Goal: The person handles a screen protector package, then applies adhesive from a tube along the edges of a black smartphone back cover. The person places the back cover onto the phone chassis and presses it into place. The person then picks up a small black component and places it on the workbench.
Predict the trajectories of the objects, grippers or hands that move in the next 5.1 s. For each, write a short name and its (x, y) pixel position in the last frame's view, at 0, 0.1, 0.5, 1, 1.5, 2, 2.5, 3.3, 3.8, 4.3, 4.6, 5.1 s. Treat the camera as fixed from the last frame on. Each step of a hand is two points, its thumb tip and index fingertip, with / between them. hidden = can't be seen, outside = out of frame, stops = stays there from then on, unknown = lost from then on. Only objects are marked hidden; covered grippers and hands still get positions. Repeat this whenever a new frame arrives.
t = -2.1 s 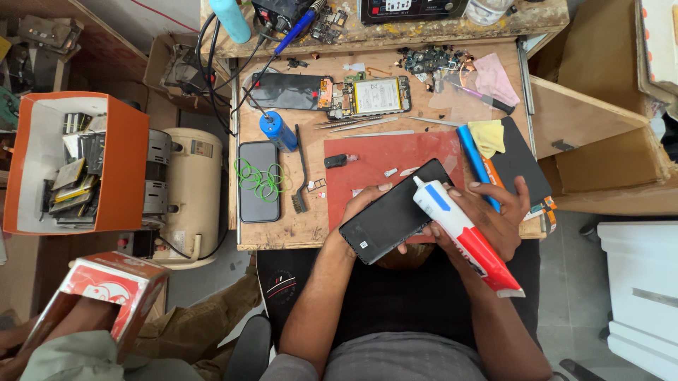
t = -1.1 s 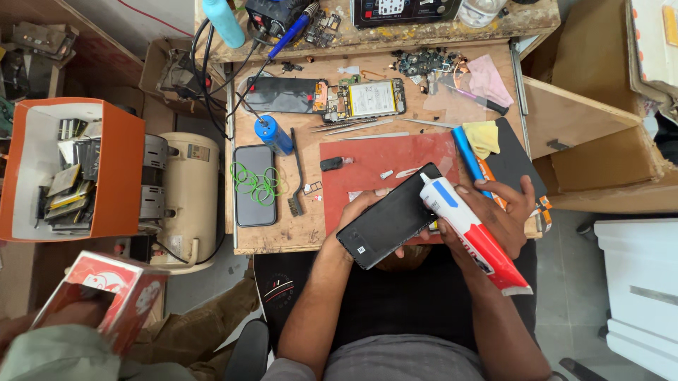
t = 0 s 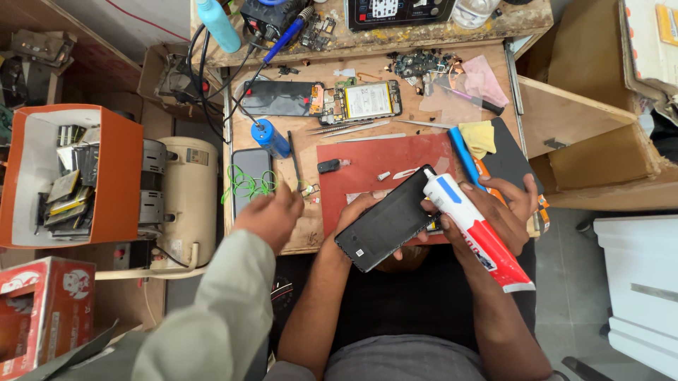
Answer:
red and white adhesive tube: (477, 231) (478, 230) (479, 231) (557, 191) (439, 141) (349, 148) (368, 148) stops
smartphone back cover: (390, 218) (390, 218) (391, 219) (388, 214) (421, 244) (412, 277) (346, 193) (371, 193) (374, 194) stops
small white tube cap: (383, 176) (383, 176) (383, 176) (383, 176) (383, 176) (383, 176) (400, 164) (430, 144) stops
left hand: (379, 191)/(421, 195) (381, 191)/(423, 196) (381, 191)/(424, 200) (365, 187)/(423, 196) (390, 228)/(454, 228) (382, 271)/(455, 240) (315, 188)/(355, 152) (352, 184)/(379, 152) (355, 184)/(382, 152) (355, 182)/(382, 153) (359, 185)/(385, 157) (361, 186)/(387, 160)
right hand: (436, 211)/(461, 187) (437, 211)/(464, 186) (438, 209)/(465, 187) (585, 194)/(543, 162) (431, 150)/(431, 121) (374, 166)/(351, 135) (400, 175)/(392, 167) (429, 148)/(432, 139) stops

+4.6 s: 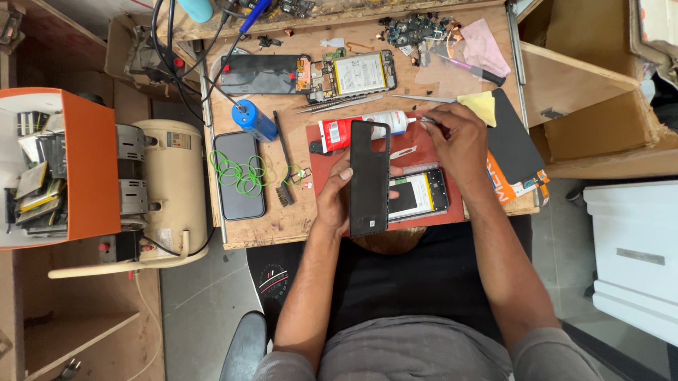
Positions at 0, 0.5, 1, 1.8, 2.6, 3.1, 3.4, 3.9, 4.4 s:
smartphone back cover: (370, 179) (372, 179) (373, 180) (373, 179) (372, 182) (346, 194) (341, 207) (403, 161) (389, 193)
small white tube cap: (422, 120) (422, 120) (423, 121) (412, 123) (412, 128) (400, 121) stops
left hand: (350, 170)/(377, 136) (352, 171)/(379, 140) (356, 173)/(380, 140) (353, 172)/(380, 142) (353, 173)/(378, 140) (316, 222)/(325, 118) (296, 236)/(301, 116) (233, 170)/(173, 141) (249, 124)/(243, 107)
right hand: (424, 123)/(426, 112) (427, 124)/(424, 114) (433, 120)/(422, 106) (423, 125)/(420, 116) (415, 124)/(414, 118) (406, 197)/(369, 216) (394, 212)/(343, 231) (428, 198)/(416, 160) (422, 215)/(395, 193)

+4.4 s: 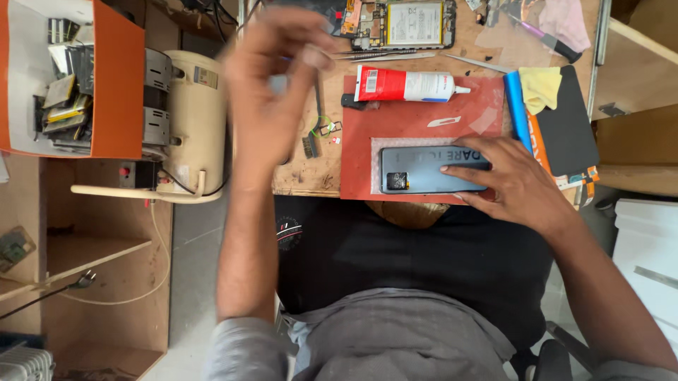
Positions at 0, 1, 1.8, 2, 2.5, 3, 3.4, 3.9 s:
left hand: (319, 56)/(318, 33) (389, 195)/(396, 155) (385, 197)/(397, 166) (388, 197)/(403, 169) (392, 192)/(419, 160) (387, 198)/(430, 171) (411, 200)/(431, 175) (425, 190)/(437, 144)
right hand: (466, 200)/(445, 170) (464, 199)/(443, 172) (482, 202)/(468, 178) (477, 204)/(466, 177) (418, 229)/(434, 184) (429, 227)/(451, 183) (458, 223)/(476, 186) (460, 186)/(473, 143)

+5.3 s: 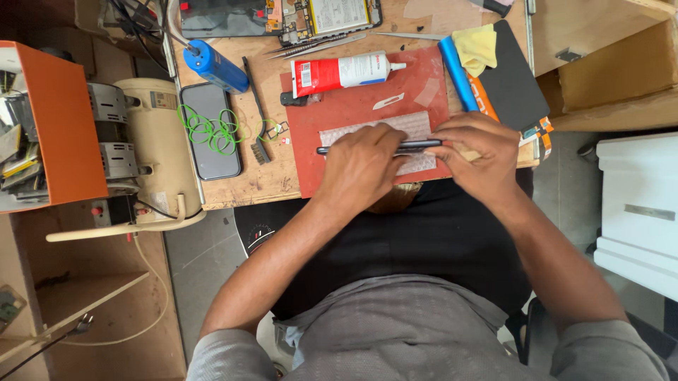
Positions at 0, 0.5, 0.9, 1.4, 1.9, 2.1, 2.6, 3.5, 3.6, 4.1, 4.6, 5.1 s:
smartphone back cover: (379, 146) (394, 151) (399, 158) hidden hidden hidden hidden hidden hidden hidden hidden hidden
smartphone chassis: (379, 148) (394, 154) (399, 161) (349, 161) (352, 167) (359, 170) (371, 173) (367, 202) (368, 203) (365, 207) (378, 214) (380, 215)
left hand: (403, 158)/(397, 144) (397, 157)/(391, 145) (387, 162)/(389, 151) (373, 190)/(383, 178) (375, 197)/(386, 193) (375, 197)/(388, 195) (400, 206)/(398, 184) (389, 201)/(377, 192) (390, 205)/(376, 196) (391, 209)/(382, 198) (396, 226)/(383, 207) (397, 225)/(388, 205)
right hand: (426, 148)/(437, 131) (427, 159)/(433, 141) (420, 170)/(431, 145) (419, 178)/(403, 172) (410, 185)/(400, 167) (411, 187)/(406, 175) (413, 194)/(416, 187) (416, 213)/(418, 198) (415, 209)/(421, 204) (408, 225)/(411, 209) (449, 278)/(451, 229) (416, 253)/(433, 232)

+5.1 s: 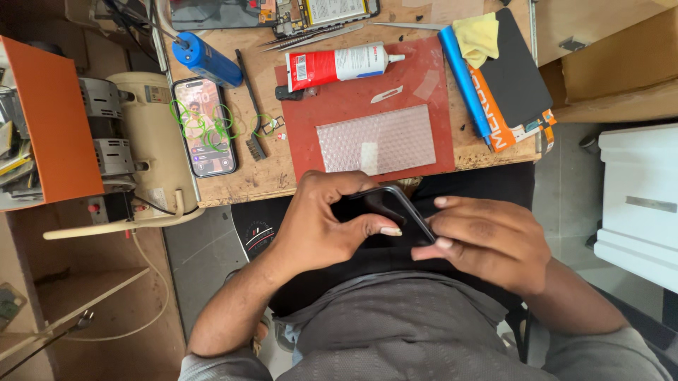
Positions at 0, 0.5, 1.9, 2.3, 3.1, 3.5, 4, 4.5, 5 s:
smartphone chassis: (379, 217) (381, 204) (341, 224) stops
small black component: (288, 93) (288, 93) (287, 79) (284, 91) stops
left hand: (396, 228)/(388, 207) (391, 215)/(379, 198) (357, 230)/(343, 218) stops
right hand: (417, 257)/(435, 237) (414, 216)/(422, 198) (298, 84)/(289, 77) (293, 99)/(287, 96) (291, 87)/(293, 86) (289, 88)/(290, 85) (303, 86)/(303, 84) (306, 92)/(304, 90) (299, 90)/(301, 80)

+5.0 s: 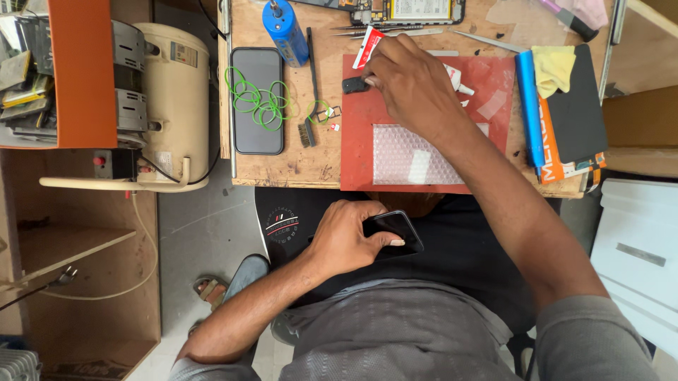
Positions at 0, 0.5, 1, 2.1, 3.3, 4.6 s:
smartphone chassis: (383, 233) (384, 233) (386, 234) (381, 226) (381, 165) (382, 164)
left hand: (399, 241)/(388, 225) (400, 242)/(388, 225) (401, 243)/(389, 225) (397, 235)/(386, 218) (415, 161)/(401, 135) (414, 160)/(402, 134)
right hand: (370, 85)/(375, 76) (362, 89)/(374, 81) (372, 86)/(373, 81) (394, 83)/(393, 74) (435, 162)/(435, 147) (444, 158)/(428, 127)

